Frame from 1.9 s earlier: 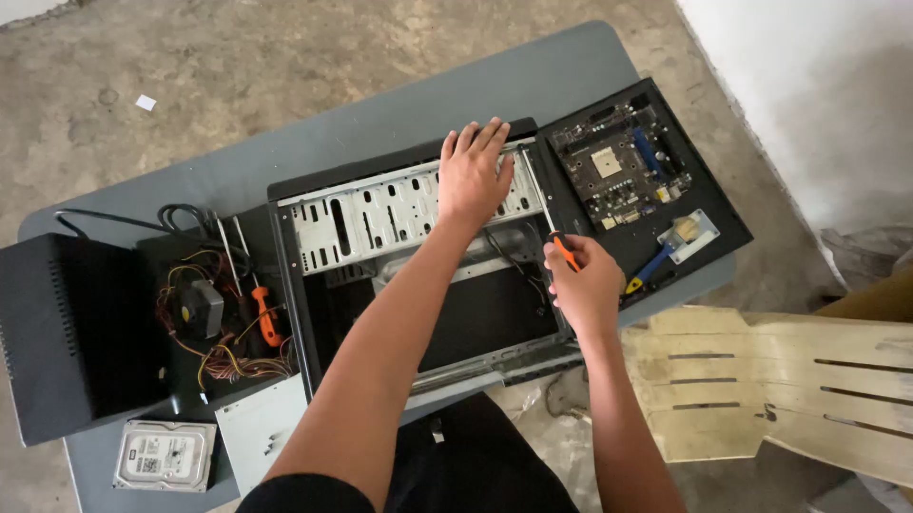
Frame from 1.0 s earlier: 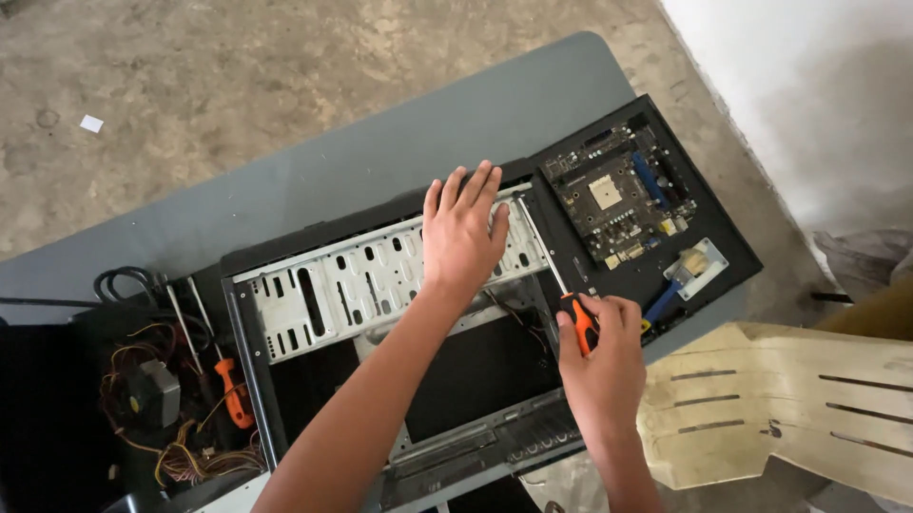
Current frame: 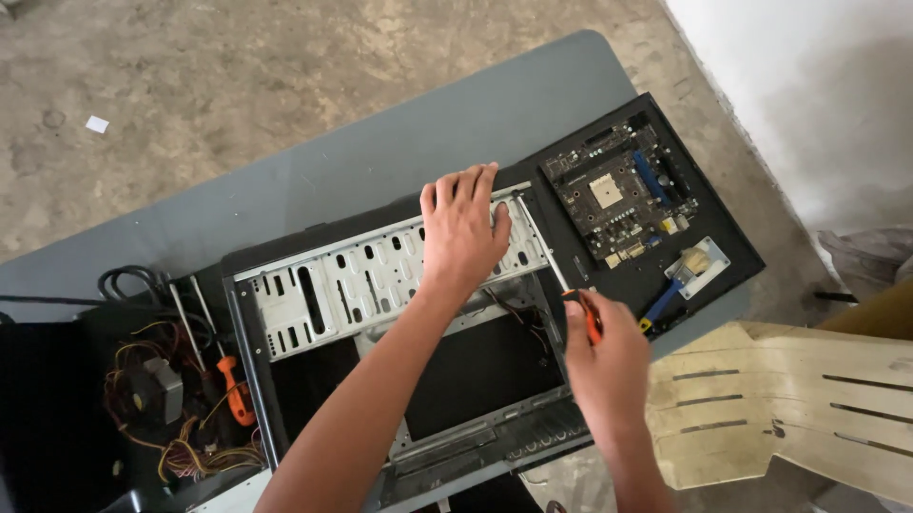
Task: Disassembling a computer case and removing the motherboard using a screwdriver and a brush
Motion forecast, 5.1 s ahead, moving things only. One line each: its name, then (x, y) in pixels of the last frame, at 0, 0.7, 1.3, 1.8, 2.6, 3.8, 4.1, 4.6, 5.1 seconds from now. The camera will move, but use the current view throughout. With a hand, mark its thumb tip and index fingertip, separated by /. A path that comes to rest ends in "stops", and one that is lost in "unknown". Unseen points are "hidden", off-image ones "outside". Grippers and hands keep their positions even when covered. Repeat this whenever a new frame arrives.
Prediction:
right hand: (573, 308)/(575, 299) (585, 305)/(574, 326) (559, 331)/(583, 317) (573, 313)/(573, 320) (580, 311)/(573, 329) (562, 323)/(586, 308) (556, 322)/(580, 311) stops

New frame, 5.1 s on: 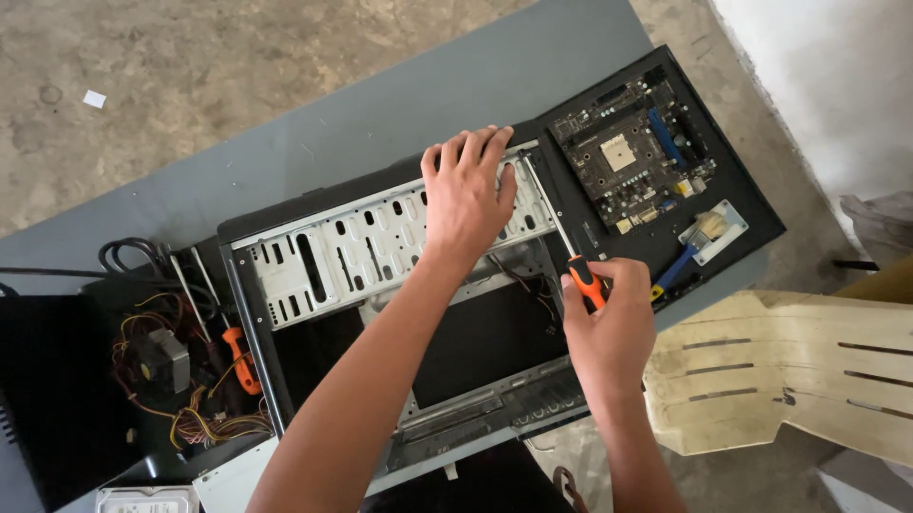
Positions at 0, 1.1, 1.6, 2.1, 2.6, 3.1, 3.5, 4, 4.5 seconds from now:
orange and black screwdriver: (575, 261) (576, 255) (591, 249) (590, 247) (589, 249) (584, 254) (583, 255) (568, 264) (593, 249)
open black computer case: (411, 299) (414, 293) (422, 285) (423, 290) (423, 289) (424, 301) (424, 302) (426, 307) (424, 323)
left hand: (508, 167)/(507, 134) (507, 167)/(499, 115) (506, 168)/(502, 118) (506, 169)/(507, 126) (503, 171)/(508, 127) (505, 173)/(507, 134) stops
right hand: (565, 282)/(593, 270) (566, 279)/(591, 267) (582, 268)/(605, 256) (581, 266)/(605, 257) (583, 266)/(605, 254) (576, 282)/(606, 268) (575, 263)/(590, 270) (548, 301)/(579, 278) (589, 275)/(619, 260)

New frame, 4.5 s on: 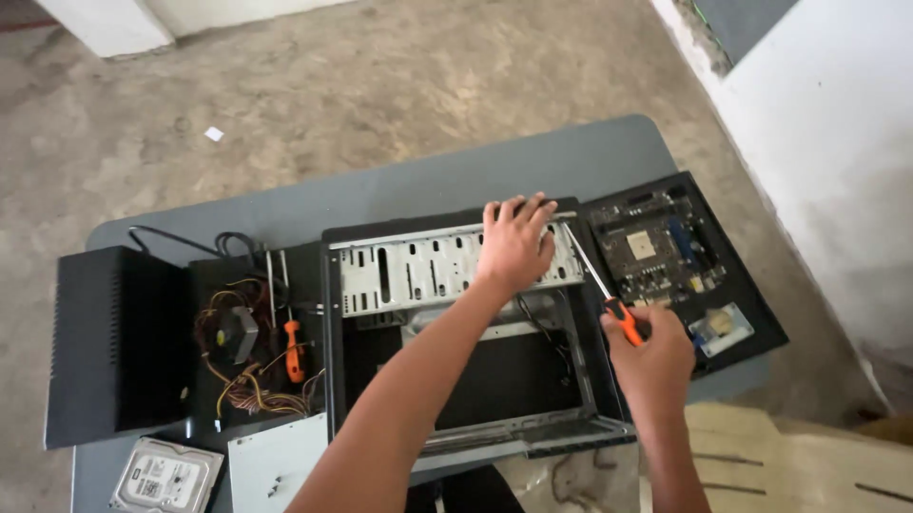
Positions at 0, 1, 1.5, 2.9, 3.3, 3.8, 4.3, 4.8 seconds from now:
orange and black screwdriver: (611, 301) (609, 305) (597, 306) (600, 307) (602, 307) (604, 309) (595, 309) (591, 309)
right hand: (605, 321)/(631, 314) (612, 316)/(612, 341) (608, 307)/(590, 322) (606, 312)/(601, 326) (599, 313)/(606, 322) (593, 318)/(606, 327) (594, 319)/(592, 329) (598, 315)/(588, 325)

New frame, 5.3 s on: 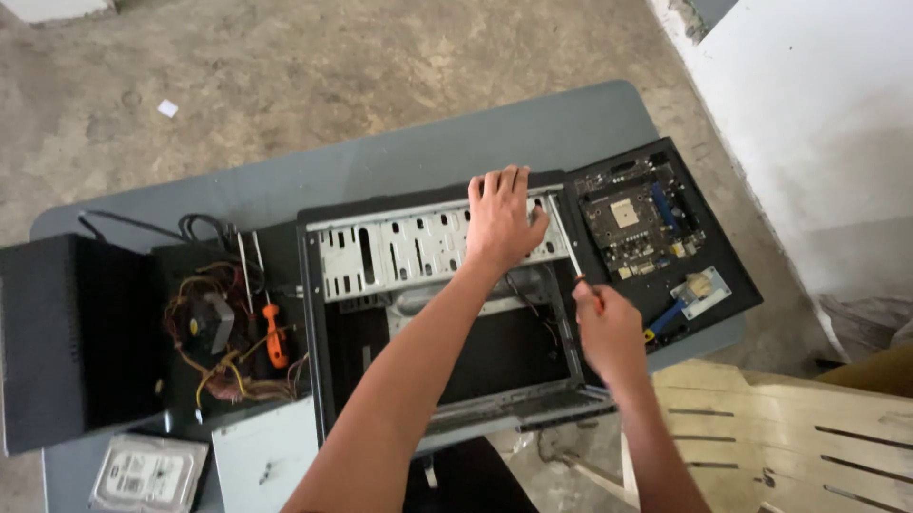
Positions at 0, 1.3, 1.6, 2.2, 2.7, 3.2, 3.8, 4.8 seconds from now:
orange and black screwdriver: (579, 278) (603, 265) (602, 289) (459, 374) (440, 404) (433, 400) (461, 409) (462, 405)
left hand: (536, 214)/(524, 172) (156, 483)/(161, 473) (149, 487)/(151, 481) (243, 365)/(251, 338) (299, 297)/(307, 278) (312, 293)/(323, 269) (119, 466)/(118, 470) (238, 474)/(237, 466)
right hand: (576, 287)/(575, 300) (616, 271)/(597, 285) (613, 292)/(596, 311) (471, 399)/(463, 385) (446, 432)/(444, 421) (438, 425)/(441, 411) (465, 433)/(473, 419) (464, 426)/(475, 419)

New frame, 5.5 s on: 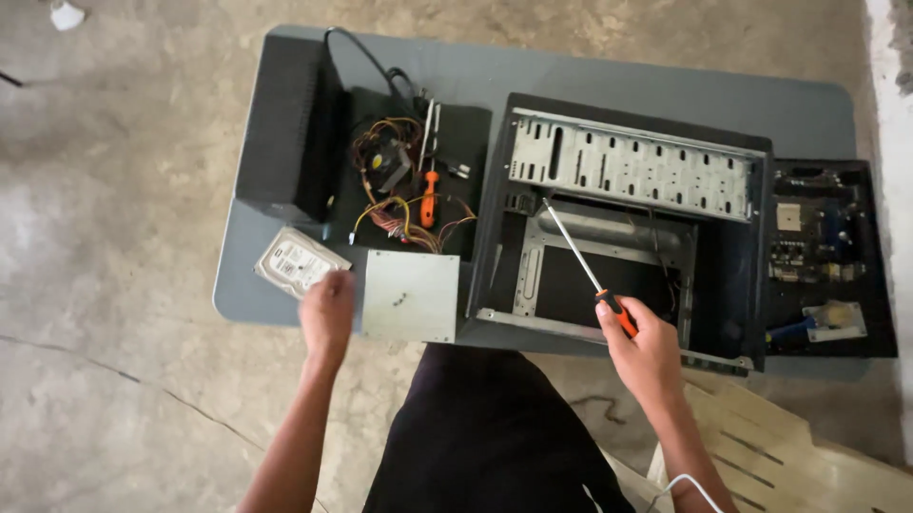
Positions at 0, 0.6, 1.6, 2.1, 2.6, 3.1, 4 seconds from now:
orange and black screwdriver: (601, 294) (601, 278) (610, 268) (596, 259) (543, 229) (534, 219) (531, 213)
left hand: (348, 277)/(347, 281) (505, 157)/(517, 160) (534, 163)/(526, 173) (528, 156)/(521, 166) (530, 127)/(523, 141) (552, 136)/(531, 84) (558, 133)/(531, 93)
right hand: (601, 308)/(606, 305) (603, 297)/(597, 287) (609, 286)/(622, 269) (598, 278)/(601, 266) (545, 244)/(531, 249) (532, 231)/(522, 237) (529, 226)/(516, 233)

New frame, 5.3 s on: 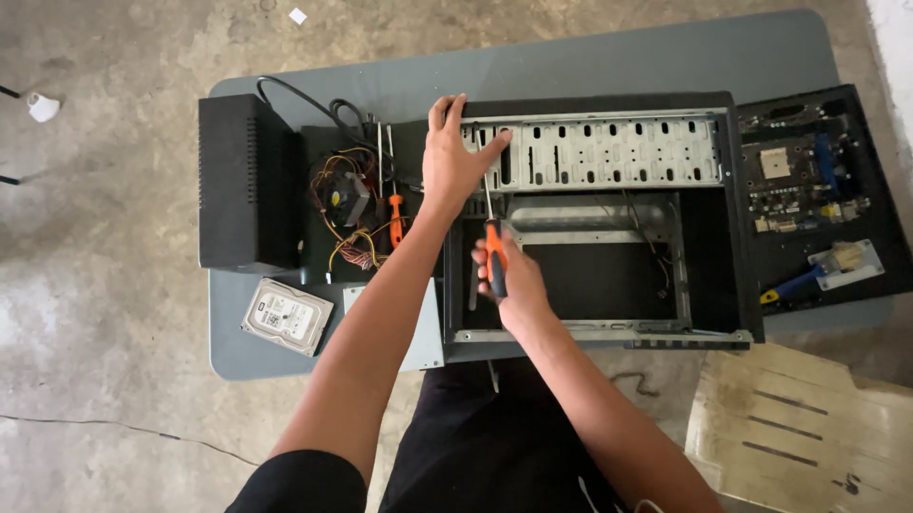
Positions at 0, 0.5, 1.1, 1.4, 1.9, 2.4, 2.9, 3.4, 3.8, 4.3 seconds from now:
left hand: (512, 138)/(466, 99) (517, 147)/(466, 98) (521, 137)/(467, 97) (520, 138)/(467, 101) (519, 135)/(465, 101) (520, 136)/(465, 101) (478, 122)/(465, 101) (458, 137)/(465, 101) stops
right hand: (508, 230)/(483, 246) (503, 235)/(483, 239) (502, 229)/(504, 240) (494, 224)/(500, 239) (502, 240)/(497, 246) (504, 232)/(490, 242) (518, 225)/(503, 241) (512, 230)/(495, 234) stops

